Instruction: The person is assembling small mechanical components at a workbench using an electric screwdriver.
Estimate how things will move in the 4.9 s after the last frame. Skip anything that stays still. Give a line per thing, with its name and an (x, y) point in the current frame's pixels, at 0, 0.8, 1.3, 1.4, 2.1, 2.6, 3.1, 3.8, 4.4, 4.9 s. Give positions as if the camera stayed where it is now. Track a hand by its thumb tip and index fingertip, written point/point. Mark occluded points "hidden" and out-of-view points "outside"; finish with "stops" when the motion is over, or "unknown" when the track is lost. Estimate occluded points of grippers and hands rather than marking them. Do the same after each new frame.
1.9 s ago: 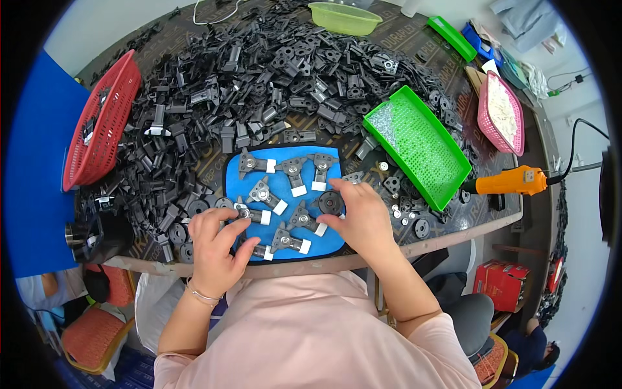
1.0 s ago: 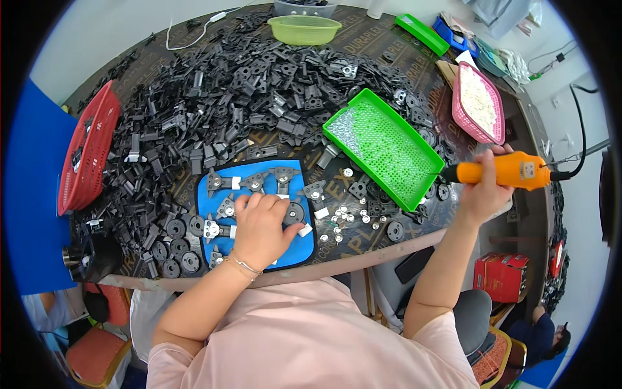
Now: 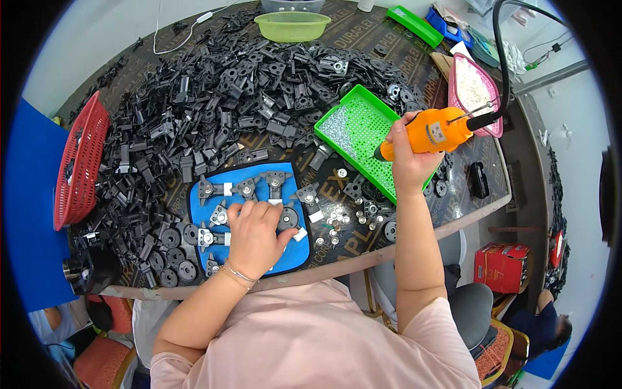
orange electric screwdriver: (430, 133) (361, 185) (340, 180) (381, 173) (438, 147) (433, 146) (374, 197) (327, 192) (435, 148) (434, 146)
right hand: (396, 122)/(413, 114) (297, 192)/(312, 172) (291, 191)/(305, 168) (316, 184)/(335, 159) (405, 134)/(424, 124) (401, 135)/(418, 125) (316, 198)/(335, 176) (275, 207)/(285, 188) (402, 137)/(421, 128) (398, 136)/(418, 126)

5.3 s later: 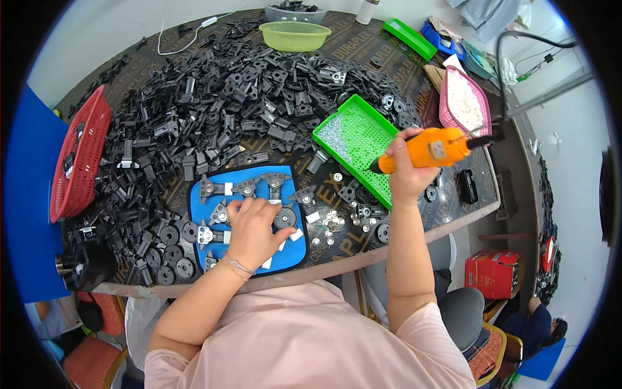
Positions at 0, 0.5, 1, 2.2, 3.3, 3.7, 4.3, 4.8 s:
orange electric screwdriver: (429, 150) (363, 200) (348, 207) (434, 187) (456, 170) (437, 161) (435, 162) (420, 188)
black plastic disc: hidden hidden hidden (186, 225) (305, 200) (316, 215) stops
black bracket with white tip: (307, 200) (307, 200) (307, 200) (307, 200) (312, 214) (319, 230) stops
left hand: (290, 233)/(279, 210) (292, 233)/(281, 210) (292, 232)/(283, 210) (192, 237)/(185, 214) (304, 212)/(305, 188) (312, 227)/(319, 204) stops
right hand: (396, 140)/(415, 131) (306, 207)/(317, 188) (291, 216)/(299, 202) (410, 185)/(421, 162) (429, 163)/(444, 147) (408, 151)/(428, 141) (404, 151)/(421, 143) (370, 185)/(389, 168)

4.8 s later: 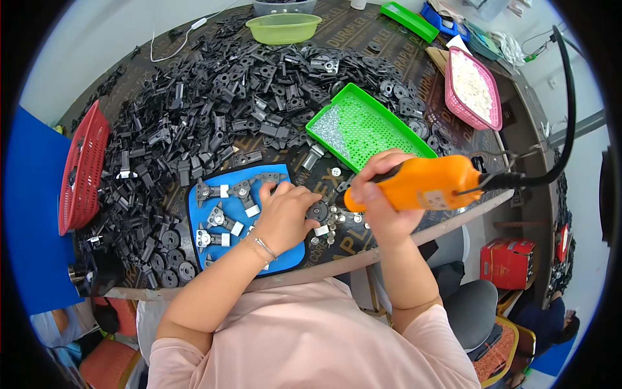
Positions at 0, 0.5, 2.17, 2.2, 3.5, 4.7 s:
orange electric screwdriver: (418, 185) (378, 188) (458, 168) (462, 172) (454, 162) (394, 210)
right hand: (362, 183)/(381, 164) (324, 189)/(338, 174) (418, 153)/(435, 143) (421, 156)/(438, 145) (418, 154)/(438, 141) (338, 211)/(354, 192)

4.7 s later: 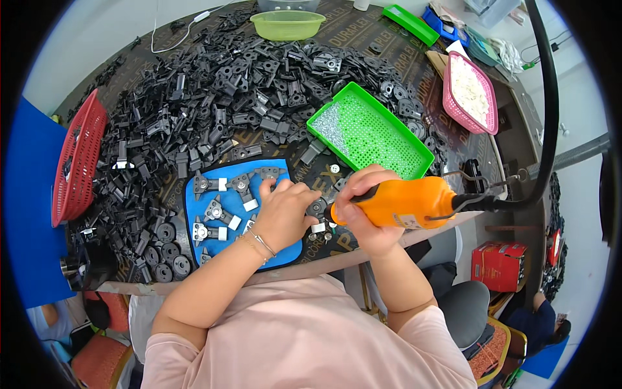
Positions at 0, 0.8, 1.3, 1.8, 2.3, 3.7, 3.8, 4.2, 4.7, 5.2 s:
orange electric screwdriver: (398, 204) (430, 200) (498, 206) (488, 198) (472, 168) stops
green perforated screw tray: (369, 136) (369, 136) (369, 136) (369, 136) (375, 143) (334, 175) stops
black plastic disc: (317, 208) (318, 208) (317, 209) (280, 228) (295, 226) hidden hidden hidden hidden hidden
left hand: (312, 222)/(317, 197) (310, 221)/(317, 198) (314, 225)/(317, 198) (283, 241)/(279, 212) (294, 243)/(297, 214) (72, 136)/(61, 143) (73, 135)/(57, 142) (106, 157)/(88, 137) (182, 262)/(167, 243) (177, 254)/(171, 237)
right hand: (339, 206)/(356, 188) (365, 204)/(382, 179) (476, 185)/(490, 176) (468, 187)/(492, 185) (385, 195)/(390, 188) (322, 238)/(329, 219) (350, 217)/(361, 199) (387, 158)/(390, 126) (393, 134)/(393, 123) (286, 131)/(274, 115)

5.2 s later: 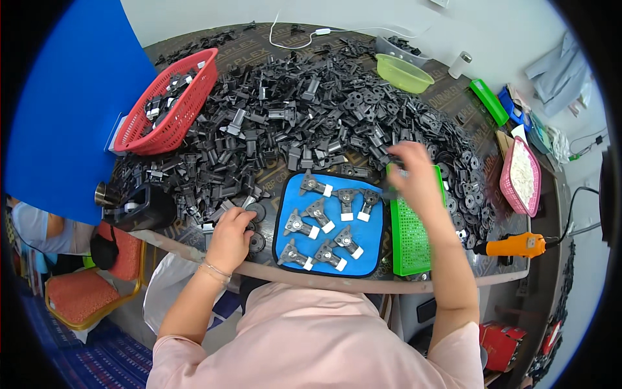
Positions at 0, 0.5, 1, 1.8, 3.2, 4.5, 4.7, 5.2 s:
left hand: (250, 234)/(253, 216) (255, 221)/(256, 212) (306, 225)/(304, 211) (328, 218)/(327, 198) (282, 209)/(283, 196) (281, 213)/(282, 199) (279, 213)/(280, 199) (269, 214)/(270, 201)
right hand: (397, 167)/(394, 151) (361, 184)/(355, 160) (344, 218)/(339, 197) (333, 220)/(324, 193) (353, 213)/(354, 191) (353, 218)/(354, 195) (354, 216)/(354, 196) (350, 178)/(354, 166)

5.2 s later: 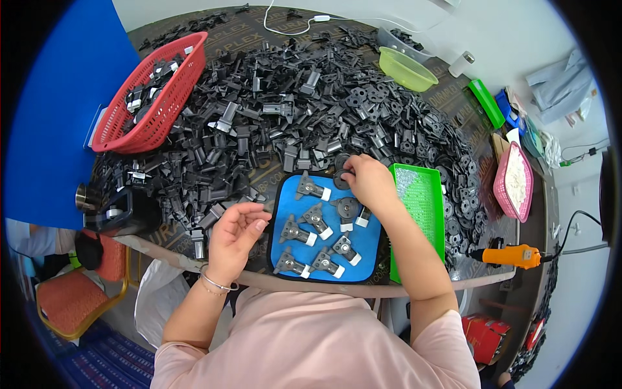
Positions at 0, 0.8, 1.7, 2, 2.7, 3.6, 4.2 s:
black plastic disc: (343, 180) (311, 185) stops
black plastic disc: (343, 161) (343, 161) (345, 163) (345, 163) (327, 174) (317, 215) (315, 217)
right hand: (344, 178)/(349, 165) (310, 196)/(318, 172) (345, 171)/(349, 154) (342, 172)/(350, 153) (338, 188)/(330, 154) (330, 229)/(312, 187) (324, 234)/(309, 191)

